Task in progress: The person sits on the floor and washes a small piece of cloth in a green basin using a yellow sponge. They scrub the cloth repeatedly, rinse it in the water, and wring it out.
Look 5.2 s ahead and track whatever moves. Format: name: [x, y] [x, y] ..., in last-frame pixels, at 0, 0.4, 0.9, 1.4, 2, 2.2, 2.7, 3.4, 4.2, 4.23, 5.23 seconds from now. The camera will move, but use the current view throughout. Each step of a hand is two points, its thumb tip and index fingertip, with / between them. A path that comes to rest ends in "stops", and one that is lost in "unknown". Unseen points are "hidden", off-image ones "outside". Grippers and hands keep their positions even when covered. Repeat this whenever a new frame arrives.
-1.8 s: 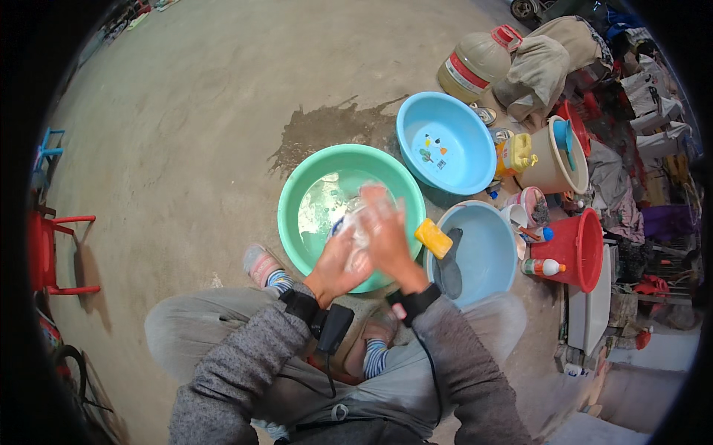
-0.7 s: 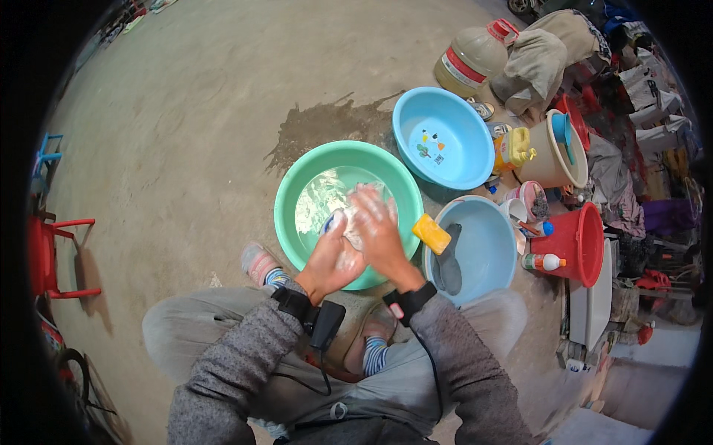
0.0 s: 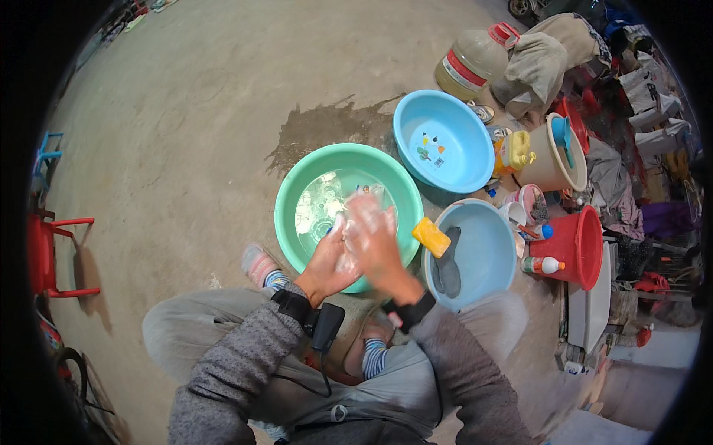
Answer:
white soapy sock: [351, 231] [352, 230] [348, 233] [344, 228] [349, 232] [342, 227] [346, 230] [345, 231] [339, 223] [343, 227] [355, 230]
right hand: [353, 225]/[357, 196] [354, 223]/[357, 195] [350, 231]/[349, 201] [345, 233]/[343, 203] [351, 226]/[355, 197] [346, 230]/[346, 202] [348, 228]/[348, 199] [349, 227]/[353, 198] [350, 228]/[350, 200] [353, 225]/[355, 197] [356, 221]/[361, 195]

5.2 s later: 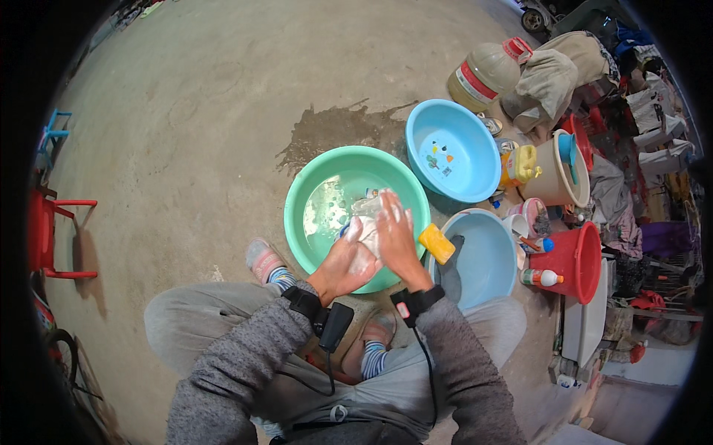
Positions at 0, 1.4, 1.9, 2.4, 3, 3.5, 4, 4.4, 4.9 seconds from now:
white soapy sock: [367, 231] [353, 228] [353, 224] [366, 230] [364, 228] [349, 225] [350, 219] [359, 211] [356, 212]
left hand: [357, 216]/[385, 216] [356, 219]/[380, 215] [361, 223]/[385, 220] [355, 218]/[379, 214] [356, 227]/[382, 219] [353, 212]/[378, 209] [339, 194]/[374, 193] [339, 187]/[377, 185] [336, 179]/[383, 178]
right hand: [368, 222]/[374, 197] [362, 226]/[368, 197] [359, 228]/[358, 201] [360, 229]/[366, 202] [358, 232]/[364, 200] [349, 244]/[356, 209] [360, 252]/[358, 218] [431, 214]/[386, 210] [416, 199]/[393, 207]

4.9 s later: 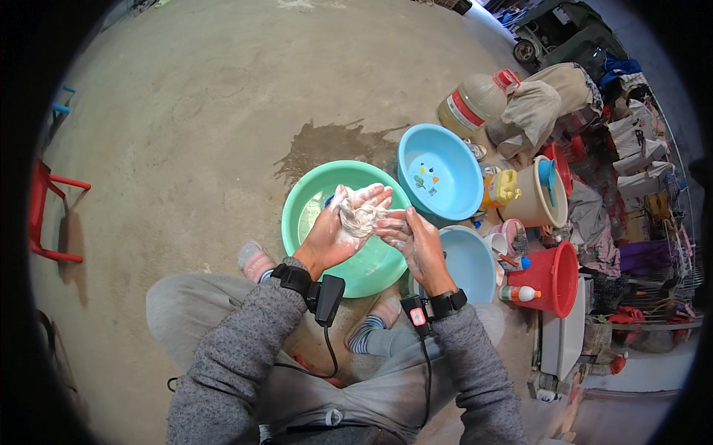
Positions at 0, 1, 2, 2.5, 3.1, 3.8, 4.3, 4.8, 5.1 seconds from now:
white soapy sock: [356, 216] [373, 220] [368, 223] [368, 223] [369, 227] [359, 224] [365, 225] [367, 229] [360, 229]
left hand: [341, 185]/[382, 187] [352, 200]/[379, 203] [356, 209]/[380, 208] [357, 211]/[382, 212] [362, 219]/[381, 215] [355, 214]/[377, 213] stops
right hand: [410, 207]/[388, 214] [393, 222]/[385, 221] [385, 221]/[388, 213] [378, 231]/[383, 224] [376, 224]/[384, 220] [376, 230]/[381, 223] stops

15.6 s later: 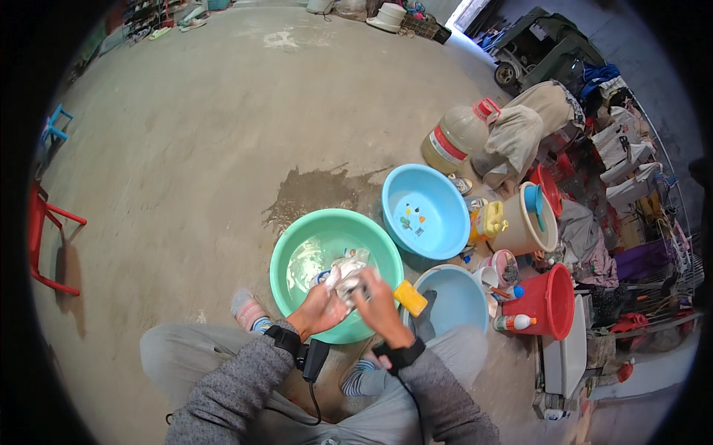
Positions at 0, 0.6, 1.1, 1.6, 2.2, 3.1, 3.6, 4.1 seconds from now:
left hand: [335, 265]/[363, 266] [336, 263]/[363, 261] [344, 257]/[377, 256] [326, 260]/[363, 258] [322, 278]/[349, 270] [306, 268]/[317, 263] [333, 276]/[336, 268] [354, 295]/[351, 281]
right hand: [357, 287]/[355, 277] [357, 284]/[354, 271] [358, 289]/[355, 276] [387, 266]/[388, 261] [367, 276]/[370, 270] [421, 283]/[411, 280] [413, 285]/[398, 281] [371, 300]/[363, 291]

